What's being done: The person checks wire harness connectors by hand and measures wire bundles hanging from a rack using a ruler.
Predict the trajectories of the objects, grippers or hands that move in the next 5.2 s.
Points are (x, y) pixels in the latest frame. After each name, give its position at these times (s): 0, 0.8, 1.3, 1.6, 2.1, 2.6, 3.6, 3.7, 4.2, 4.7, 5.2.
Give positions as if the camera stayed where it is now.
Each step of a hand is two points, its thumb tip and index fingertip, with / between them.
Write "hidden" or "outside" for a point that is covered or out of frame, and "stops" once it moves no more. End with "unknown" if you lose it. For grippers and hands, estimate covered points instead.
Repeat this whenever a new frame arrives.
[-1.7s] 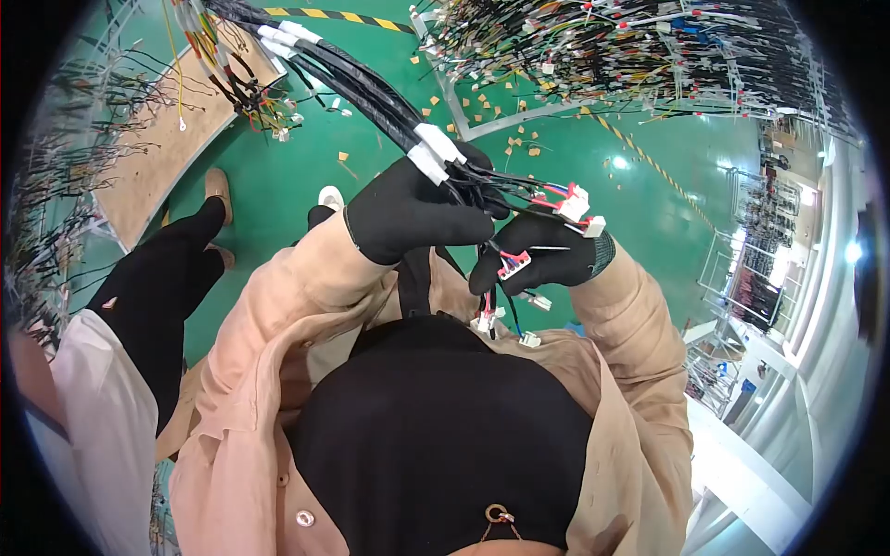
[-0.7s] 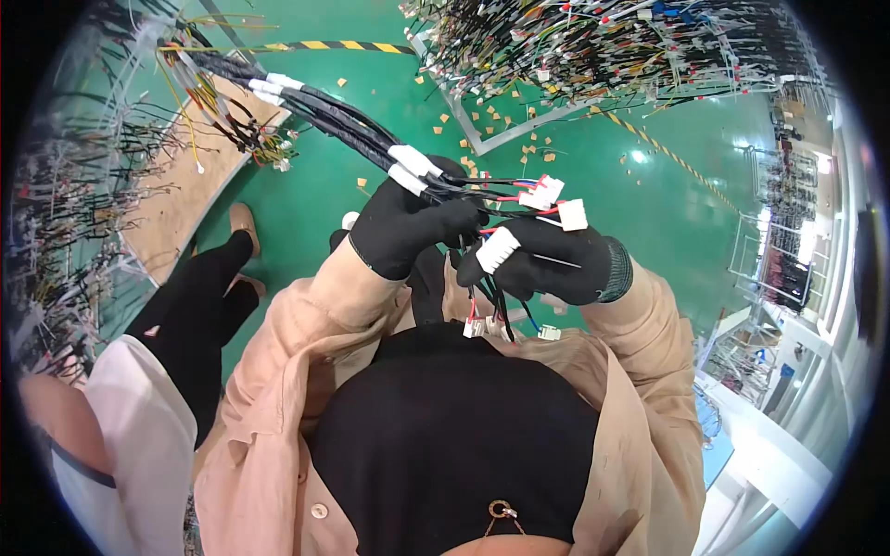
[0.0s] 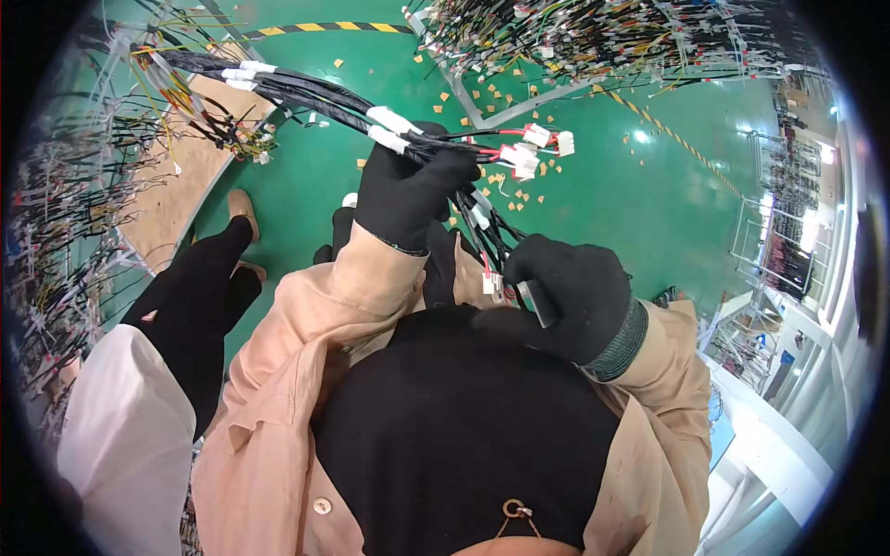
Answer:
black wire harness bundle with white connectors: (378, 125) (382, 139) (394, 126) (381, 108) (262, 99) (275, 121) (201, 188) (181, 204) (123, 199) (98, 155) (118, 119)
steel ruler: (540, 303) (563, 305) (649, 213) (643, 210) (563, 199) (419, 193) (290, 235) (278, 239) (265, 246) (254, 248) hidden
left hand: (463, 154)/(448, 139) (470, 181)/(453, 153) (473, 192)/(469, 141) (460, 153)/(458, 146) (312, 104)/(325, 92) (336, 147)/(341, 126) (251, 205)/(264, 182) (212, 219)/(237, 215) (156, 292)/(165, 240) (195, 268)/(217, 243) (248, 233)/(264, 223)
right hand: (501, 313)/(519, 275) (512, 303)/(490, 286) (581, 206)/(559, 210) (621, 175)/(586, 183) (516, 200)/(502, 192) (396, 208)/(396, 195) (273, 260)/(263, 247) (260, 265)/(250, 254) (251, 270)/(255, 270) (247, 279)/(226, 271) (302, 282)/(293, 283)

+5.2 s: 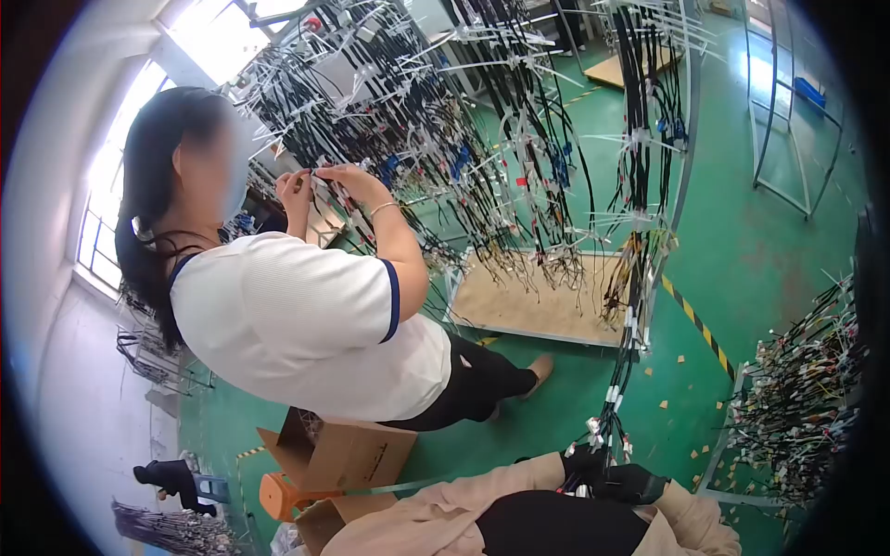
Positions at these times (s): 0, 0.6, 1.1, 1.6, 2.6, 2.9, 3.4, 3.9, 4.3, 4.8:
black wire harness bundle with white connectors: (633, 299) (621, 288) (640, 390) (655, 399) (660, 457) (658, 462) (658, 457) (660, 462) stops
steel ruler: hidden hidden (675, 512) (705, 528) outside outside outside outside outside outside
left hand: (616, 448)/(622, 451) (607, 451)/(610, 458) (636, 438)/(637, 441) (655, 449)/(654, 454) (642, 493)/(663, 484) (636, 500)/(660, 486) (643, 491)/(662, 490) (658, 494)/(658, 503) (665, 497)/(674, 498) (666, 494)/(675, 500)
right hand: (602, 494)/(594, 488) (608, 495)/(598, 486) (658, 499)/(659, 491) (676, 518)/(697, 499) (646, 555)/(670, 546) outside/(667, 547) (642, 555)/(669, 542) outside/(681, 545) outside outside

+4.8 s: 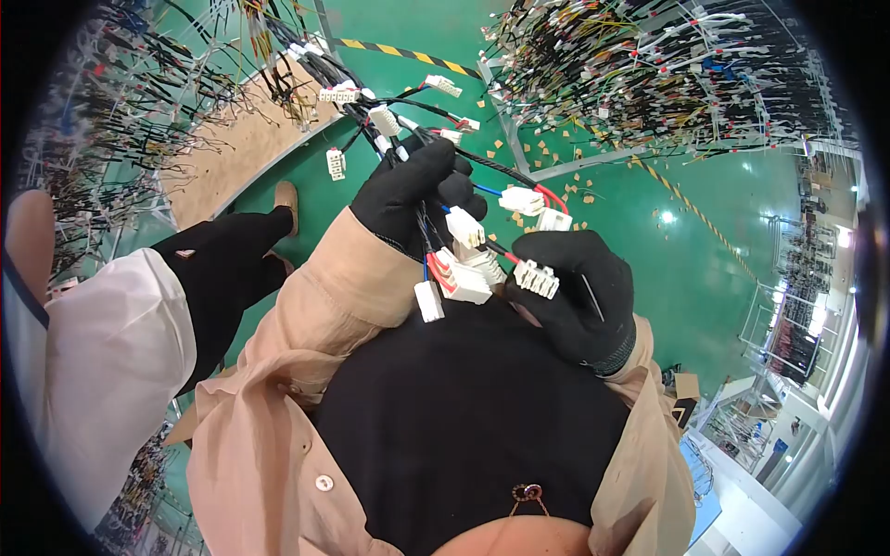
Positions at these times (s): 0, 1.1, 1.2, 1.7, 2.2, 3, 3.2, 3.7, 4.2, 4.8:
black wire harness bundle with white connectors: (373, 114) (345, 98) (331, 100) (307, 115) (331, 117) (315, 128) (317, 127) (326, 131) (337, 129) (386, 122)
steel ruler: (592, 296) (585, 218) (519, 240) (486, 242) (415, 142) (363, 210) (368, 204) (377, 199) (469, 94) (572, 312)
left hand: (434, 152)/(460, 151) (428, 165)/(457, 158) (445, 229)/(458, 169) (412, 239)/(432, 189) (416, 216)/(440, 208) (422, 210)/(440, 204) (433, 207)/(448, 202) (440, 209)/(450, 207) (424, 219)/(431, 216) (453, 164)/(464, 180)
right hand: (524, 289)/(526, 246) (509, 227)/(490, 180) (467, 246)/(435, 202) (434, 253)/(410, 219) (362, 203)/(350, 138) (334, 225)/(311, 189) (337, 221)/(310, 186) (354, 220)/(346, 188) (388, 136)/(363, 62) (518, 301)/(520, 252)

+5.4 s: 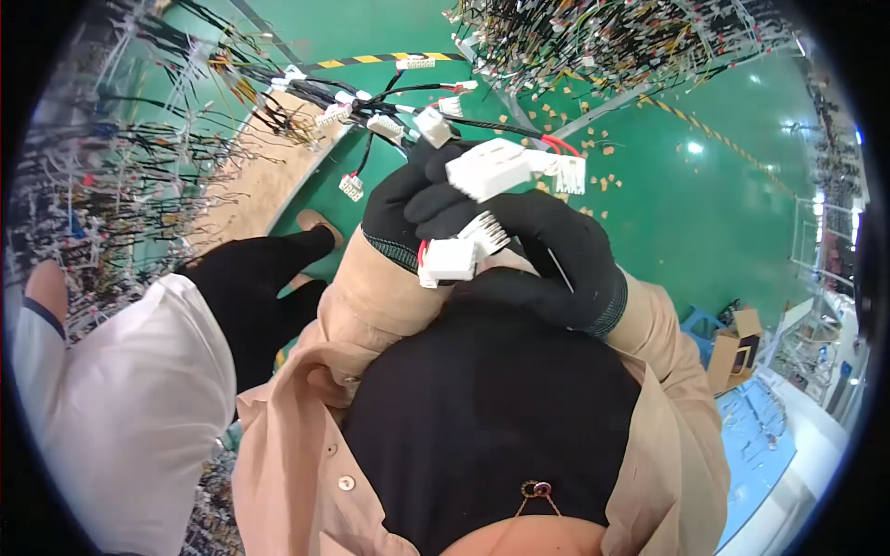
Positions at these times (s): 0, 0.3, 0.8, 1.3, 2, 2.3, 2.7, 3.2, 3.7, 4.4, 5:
black wire harness bundle with white connectors: (375, 111) (365, 104) (365, 103) (363, 109) (340, 137) (317, 140) (264, 138) (252, 139) (235, 74) (229, 16) outside
steel ruler: (559, 270) (515, 278) (519, 296) (511, 306) (529, 248) (451, 237) (353, 214) (395, 164) outside outside outside
left hand: (488, 249)/(496, 212) (464, 253)/(473, 218) (462, 257)/(471, 213) (460, 249)/(467, 201) (445, 263)/(447, 204) (422, 270)/(429, 214) (401, 279)/(400, 223) (349, 187)/(344, 129) (285, 42)/(296, 17) outside (319, 19)/(328, 14)
right hand: (486, 283)/(489, 213) (449, 288)/(452, 232) (461, 283)/(449, 235) (450, 286)/(434, 256) (449, 246)/(441, 207) (382, 250)/(367, 206) (308, 247)/(315, 207) (353, 186)/(346, 165) (228, 21)/(253, 24) outside (338, 0)/(329, 4)

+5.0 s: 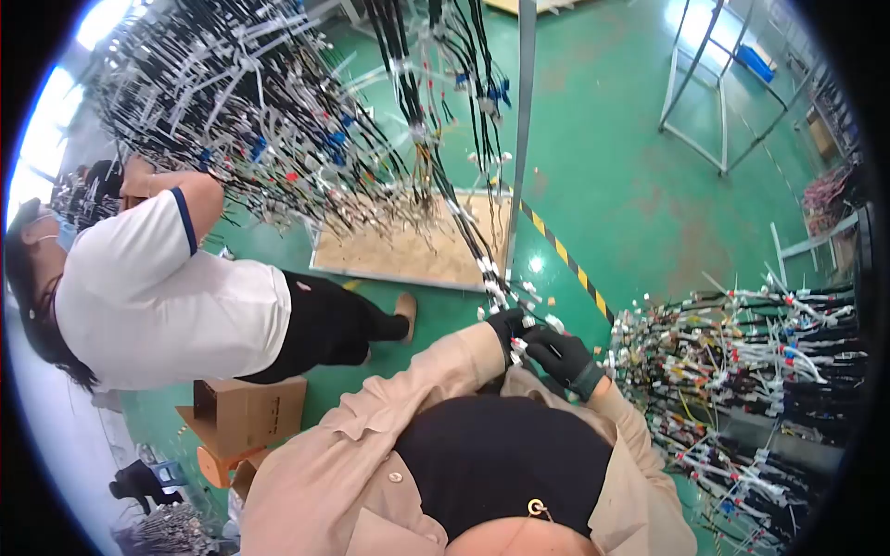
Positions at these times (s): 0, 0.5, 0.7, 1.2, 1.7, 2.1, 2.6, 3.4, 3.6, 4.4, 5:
black wire harness bundle with white connectors: (452, 208) (412, 127) outside outside outside outside outside outside outside outside outside
steel ruler: (553, 352) (543, 311) (500, 314) (457, 216) (536, 185) (577, 166) (583, 159) outside outside outside outside
left hand: (526, 309)/(535, 311) (522, 314)/(528, 313) (514, 317)/(526, 302) (385, 144)/(390, 123) (278, 31)/outside outside outside (453, 5)/(456, 11) (442, 21)/(453, 25) (413, 36)/(444, 34) (411, 40)/(433, 39)
right hand: (531, 354)/(528, 342) (524, 300)/(519, 298) (486, 259)/(478, 257) (489, 164)/(459, 184) (559, 117)/(531, 147) (591, 95)/(558, 115) (563, 112)/(544, 121) outside outside outside outside

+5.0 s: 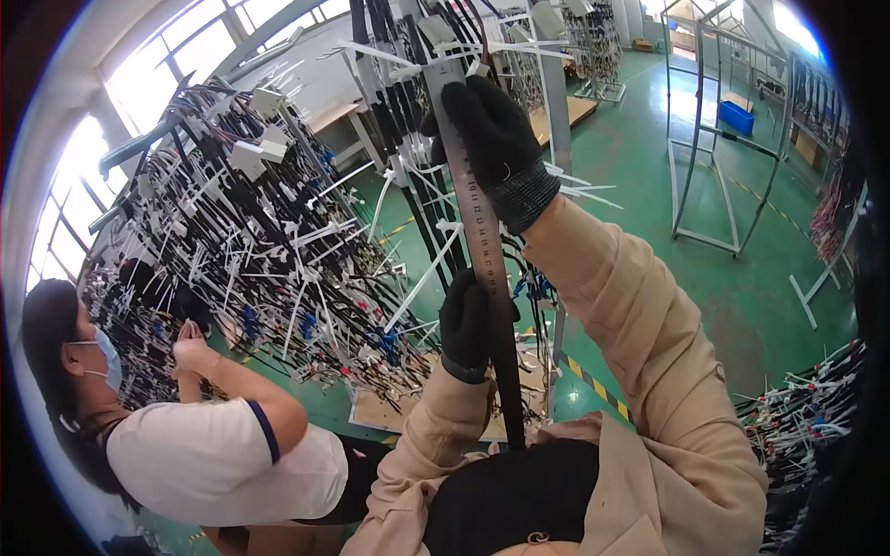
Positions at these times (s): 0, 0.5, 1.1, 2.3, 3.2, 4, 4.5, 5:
black wire harness bundle with white connectors: (445, 202) (451, 205) (456, 205) (465, 178) (458, 183) (452, 190) (473, 176) (482, 182)
steel ruler: (487, 257) (491, 259) (504, 254) (569, 329) (562, 312) (584, 333) (606, 320) (610, 313)
left hand: (473, 284)/(491, 278) (479, 280)/(495, 283) (482, 284)/(493, 280) (489, 210)/(476, 195) (494, 218)/(492, 202) (496, 247)/(499, 242) (478, 219)/(505, 223) (511, 230)/(512, 219)
right hand: (451, 93)/(442, 115) (453, 95)/(449, 115) (508, 110)/(489, 102) (524, 256)/(515, 238) (511, 235)/(502, 201) (506, 233)/(505, 219) (541, 225)/(539, 218) (544, 228)/(541, 221)

